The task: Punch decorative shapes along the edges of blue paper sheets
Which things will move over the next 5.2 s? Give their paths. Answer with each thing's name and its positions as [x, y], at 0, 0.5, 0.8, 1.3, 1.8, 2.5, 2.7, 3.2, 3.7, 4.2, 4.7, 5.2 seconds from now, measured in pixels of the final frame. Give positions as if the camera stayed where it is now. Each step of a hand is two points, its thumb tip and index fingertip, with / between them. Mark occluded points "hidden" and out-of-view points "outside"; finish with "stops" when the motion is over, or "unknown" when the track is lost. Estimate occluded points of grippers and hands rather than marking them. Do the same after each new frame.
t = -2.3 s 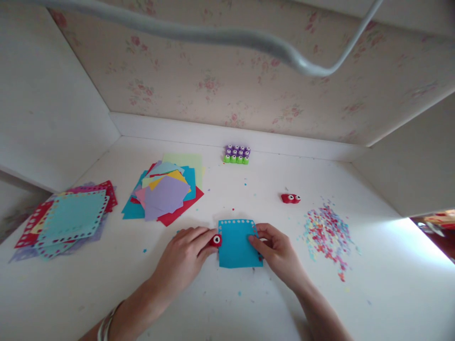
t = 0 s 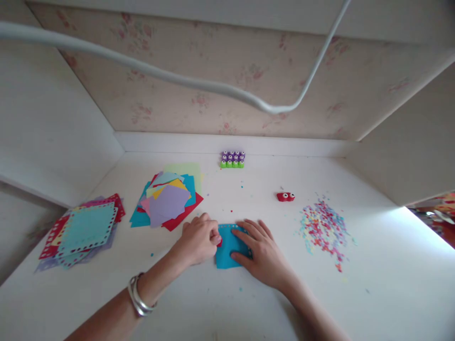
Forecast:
blue paper sheet with punched edges: [232, 245] [232, 245] [232, 245] [234, 246] [231, 239] [231, 235] [230, 232] [235, 233] [235, 230] [239, 236] [245, 234] [243, 236]
red craft punch: [218, 242] [200, 239] [215, 242] [292, 207] [300, 197] [296, 196] stops
green craft punch: [241, 165] [241, 165] [241, 165] [241, 165] [241, 165] [241, 165] [241, 165] [243, 167] [222, 235] [220, 239] [219, 234] [221, 237]
left hand: [216, 235]/[215, 239] [201, 240]/[205, 236] [213, 246]/[216, 231] [219, 249]/[227, 247] [218, 247]/[225, 243] [220, 249]/[226, 242] [221, 248]/[226, 239] [224, 253]/[229, 245] [220, 244]/[222, 228] [215, 240]/[223, 230] [214, 238]/[220, 229] [216, 240]/[224, 231]
right hand: [234, 254]/[231, 233] [236, 255]/[232, 234] [234, 251]/[230, 228] [295, 209]/[290, 206] [299, 192]/[297, 194] [291, 181]/[290, 181] [258, 171]/[256, 167] [241, 168]/[241, 165] [226, 238]/[222, 224] [243, 230]/[242, 218] [248, 223]/[251, 210] [245, 227]/[249, 212]

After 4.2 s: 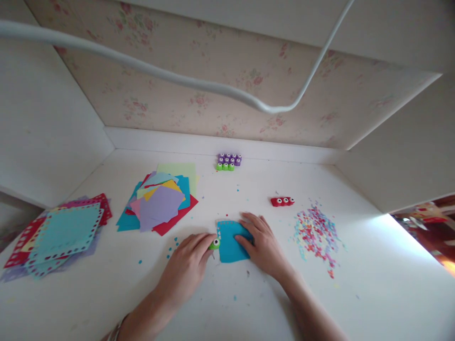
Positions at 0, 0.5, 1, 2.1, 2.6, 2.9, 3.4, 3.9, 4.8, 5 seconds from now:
green craft punch: [215, 244] [214, 239] [216, 243] [219, 245] [218, 245] [218, 243] [218, 243] [212, 244] [200, 244] [216, 248]
left hand: [210, 246]/[219, 235] [209, 244]/[215, 234] [211, 246]/[219, 236] [214, 252]/[219, 240] [213, 249]/[218, 239] [217, 249]/[218, 235] [220, 244]/[221, 239] [219, 240]/[216, 246] [202, 246]/[205, 237] [213, 248]/[218, 239]
right hand: [239, 236]/[238, 223] [244, 228]/[247, 214] [241, 232]/[245, 216] [236, 251]/[230, 235] [235, 249]/[230, 235] [235, 249]/[230, 236] [236, 250]/[230, 237] [234, 250]/[229, 235] [234, 251]/[231, 235] [229, 253]/[223, 233]

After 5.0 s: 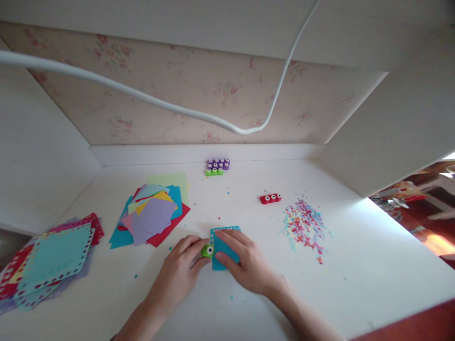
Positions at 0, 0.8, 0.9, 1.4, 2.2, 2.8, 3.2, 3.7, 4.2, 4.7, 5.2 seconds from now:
blue paper sheet with punched edges: [224, 246] [224, 246] [224, 246] [224, 246] [224, 246] [228, 245] [236, 240] [231, 240] [231, 239] [225, 242] [225, 241]
green craft punch: [208, 251] [278, 188] stops
green craft punch: [220, 171] [220, 171] [220, 171] [220, 171] [211, 207] [207, 243] [206, 245] [208, 244] [210, 246] stops
left hand: [206, 252]/[211, 242] [214, 258]/[219, 251] [214, 257]/[219, 252] [215, 265]/[223, 266] [199, 245]/[202, 235] [207, 247]/[210, 237] [202, 247]/[208, 239] [202, 248]/[210, 238] [205, 249]/[212, 239] [208, 254]/[210, 240] [207, 251]/[210, 243]
right hand: [220, 253]/[213, 236] [279, 185]/[280, 186] [277, 187]/[278, 187] [248, 179]/[246, 177] [211, 209]/[210, 196] [233, 246]/[230, 224] [240, 234]/[243, 218] [235, 235]/[241, 218] [234, 235]/[240, 218] [234, 251]/[228, 233] [232, 251]/[226, 235]

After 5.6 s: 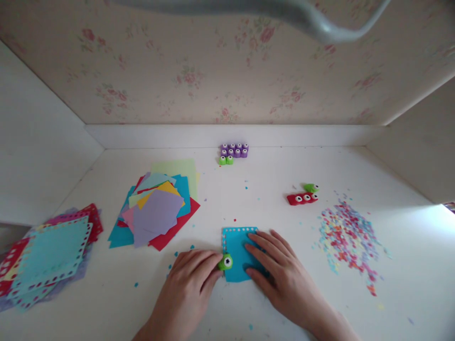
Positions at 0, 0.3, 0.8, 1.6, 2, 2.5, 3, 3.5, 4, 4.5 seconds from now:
green craft punch: [226, 262] [225, 262] [220, 262] [208, 275] [224, 280] [294, 199] [303, 188] [305, 189] stops
green craft punch: [230, 161] [230, 161] [230, 161] [230, 161] [230, 161] [230, 161] [230, 161] [230, 161] [228, 161] [222, 223]
left hand: [219, 267]/[224, 256] [223, 270]/[224, 250] [226, 257]/[227, 260] [208, 266]/[211, 263] [217, 272]/[227, 258] [223, 285]/[229, 269] [218, 280]/[229, 270] [217, 279]/[228, 276] [227, 285]/[236, 274] [212, 268]/[212, 247]
right hand: [252, 269]/[243, 248] [252, 269]/[243, 248] [252, 270]/[243, 247] [252, 274]/[246, 252] [236, 295]/[222, 273] [297, 200]/[293, 199] [306, 186]/[304, 186] [286, 179]/[282, 178] [226, 166]/[226, 158] [224, 229]/[222, 207]

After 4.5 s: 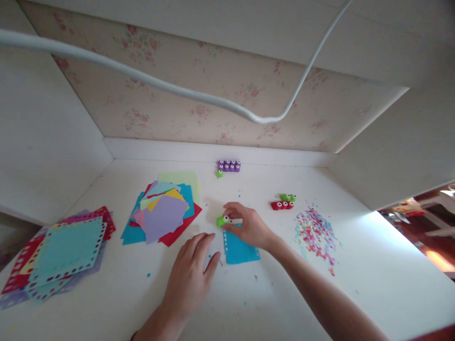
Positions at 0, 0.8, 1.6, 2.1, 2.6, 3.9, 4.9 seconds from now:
blue paper sheet with punched edges: [240, 246] [247, 236] [242, 240] [244, 239] [242, 240] [241, 242] [236, 247]
green craft punch: [223, 221] [221, 248] [223, 251] [222, 248] [223, 249] [224, 250] [226, 254]
left hand: [217, 252]/[217, 236] [218, 253]/[221, 243] [221, 253]/[224, 244] [219, 253]/[222, 242] [221, 253]/[224, 243] [222, 255]/[225, 245] [224, 258]/[226, 251]
right hand: [225, 224]/[224, 207] [250, 237]/[251, 224] [246, 239]/[250, 219] [249, 238]/[253, 218] [248, 240]/[252, 218] [246, 241]/[250, 220] [245, 257]/[238, 240]

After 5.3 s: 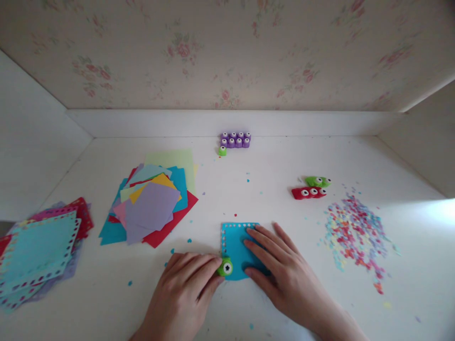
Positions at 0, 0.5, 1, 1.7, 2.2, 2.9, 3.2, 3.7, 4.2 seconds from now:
green craft punch: [225, 267] [226, 269] [226, 272] [229, 284] [195, 294] [259, 328] [332, 187] [326, 188] [326, 188]
left hand: [220, 273]/[225, 263] [221, 274]/[223, 261] [225, 269]/[228, 259] [224, 260]/[223, 267] [198, 264]/[201, 267] [222, 284]/[222, 258] [212, 281]/[217, 265] [210, 279]/[220, 268] [205, 275]/[217, 265]
right hand: [251, 269]/[242, 244] [251, 270]/[242, 244] [251, 270]/[242, 245] [249, 274]/[242, 247] [249, 278]/[242, 250] [254, 274]/[245, 265] [320, 178]/[312, 177] [308, 175]/[306, 172] [218, 155]/[223, 146]

